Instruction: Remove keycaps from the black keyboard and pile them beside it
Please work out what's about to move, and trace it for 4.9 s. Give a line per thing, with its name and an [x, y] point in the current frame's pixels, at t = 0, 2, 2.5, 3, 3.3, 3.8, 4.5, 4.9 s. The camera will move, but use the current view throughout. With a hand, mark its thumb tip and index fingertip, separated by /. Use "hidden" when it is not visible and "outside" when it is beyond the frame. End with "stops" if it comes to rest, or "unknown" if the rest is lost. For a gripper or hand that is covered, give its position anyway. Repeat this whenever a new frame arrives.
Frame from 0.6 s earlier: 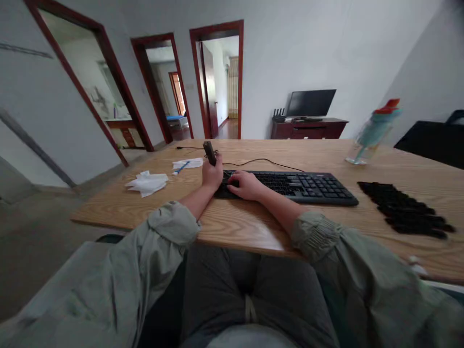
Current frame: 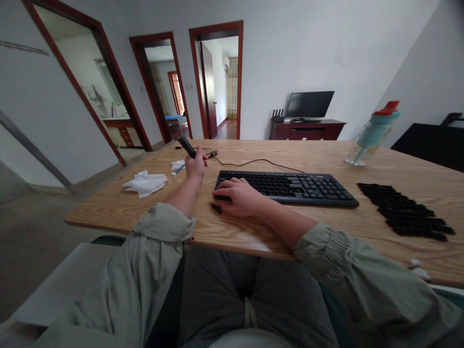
black handheld prying tool: [188, 148] [199, 147] [199, 148] [199, 148] [199, 147] [199, 148] [209, 151] [217, 153]
black keycap: [216, 207] outside outside [457, 252] [415, 242] [409, 235] hidden hidden
left hand: [201, 144]/[204, 157] [209, 150]/[207, 159] unknown
right hand: [220, 205]/[214, 196] outside unknown

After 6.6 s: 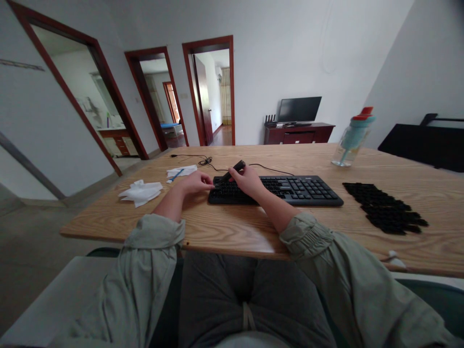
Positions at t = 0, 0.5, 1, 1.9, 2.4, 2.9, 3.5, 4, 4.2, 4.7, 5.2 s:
left hand: [214, 189]/[212, 189] [214, 190]/[212, 190] [215, 189]/[212, 189] [216, 189]/[213, 190] [218, 189]/[216, 190] [218, 191]/[217, 192] [214, 180]/[214, 178] [219, 186]/[217, 181] [220, 189]/[220, 182] [222, 187]/[219, 175] [221, 187]/[217, 177]
right hand: [229, 169]/[232, 176] [227, 171]/[232, 178] [227, 170]/[231, 177] [226, 173]/[231, 178] [226, 172]/[230, 176] [225, 179]/[228, 178] [225, 176]/[225, 175] [223, 173]/[221, 176] [227, 168]/[223, 176] [228, 171]/[226, 172] [230, 169]/[229, 178]

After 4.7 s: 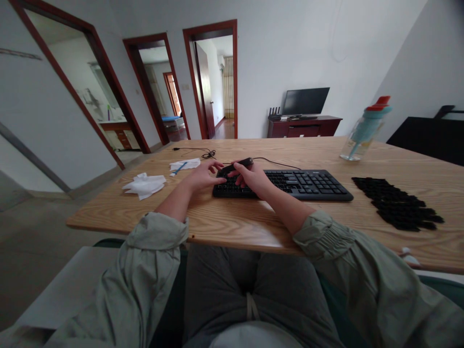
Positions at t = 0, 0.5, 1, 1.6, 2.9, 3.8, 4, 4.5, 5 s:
left hand: [226, 181]/[223, 168] [225, 180]/[220, 170] [219, 182]/[217, 180] [218, 182]/[217, 183] stops
right hand: [233, 164]/[230, 166] [235, 162]/[233, 172] [235, 162]/[235, 172] [234, 162]/[234, 175] stops

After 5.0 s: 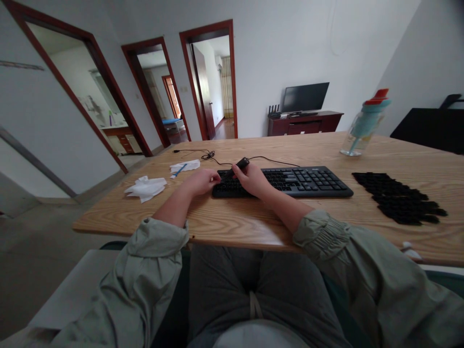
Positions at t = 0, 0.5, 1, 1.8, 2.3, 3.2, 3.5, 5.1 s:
black handheld prying tool: [239, 167] [238, 169] [236, 165] [226, 159] [220, 157] [212, 157] [206, 156] [187, 149]
left hand: [218, 182]/[220, 184] [220, 184]/[222, 186] [235, 174]/[237, 165] [227, 167]/[227, 169] [226, 162]/[223, 170] [219, 158]/[220, 170] [214, 155]/[216, 168] [200, 147]/[198, 159]
right hand: [232, 167]/[235, 177] [233, 175]/[231, 174] [233, 169]/[229, 169] [225, 178]/[223, 179] [226, 184]/[222, 182] stops

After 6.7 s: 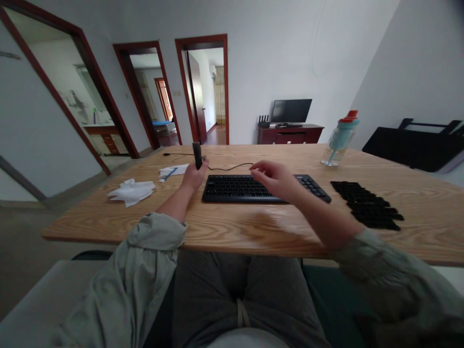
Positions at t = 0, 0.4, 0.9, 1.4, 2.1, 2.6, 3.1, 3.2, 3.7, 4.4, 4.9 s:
black handheld prying tool: [198, 156] [222, 171] [229, 168] [227, 170] [226, 172] [226, 172] [226, 172] [226, 172] [224, 175] [228, 173] [229, 173]
left hand: [209, 161]/[205, 170] [216, 179]/[216, 175] [213, 175]/[210, 174] [211, 184]/[211, 183] [207, 185]/[208, 184] [210, 184]/[209, 185] [210, 184]/[210, 185] [210, 184]/[210, 185] [210, 186]/[210, 188] [211, 184]/[213, 185] [210, 184]/[213, 185]
right hand: [250, 174]/[249, 174] [208, 171]/[208, 169] [220, 162]/[217, 170] [219, 164]/[220, 177] [216, 168]/[217, 178] [215, 169]/[218, 178] [215, 169]/[218, 177] [214, 169]/[218, 176] [214, 172]/[215, 177] [217, 170]/[220, 176] [218, 170]/[220, 176]

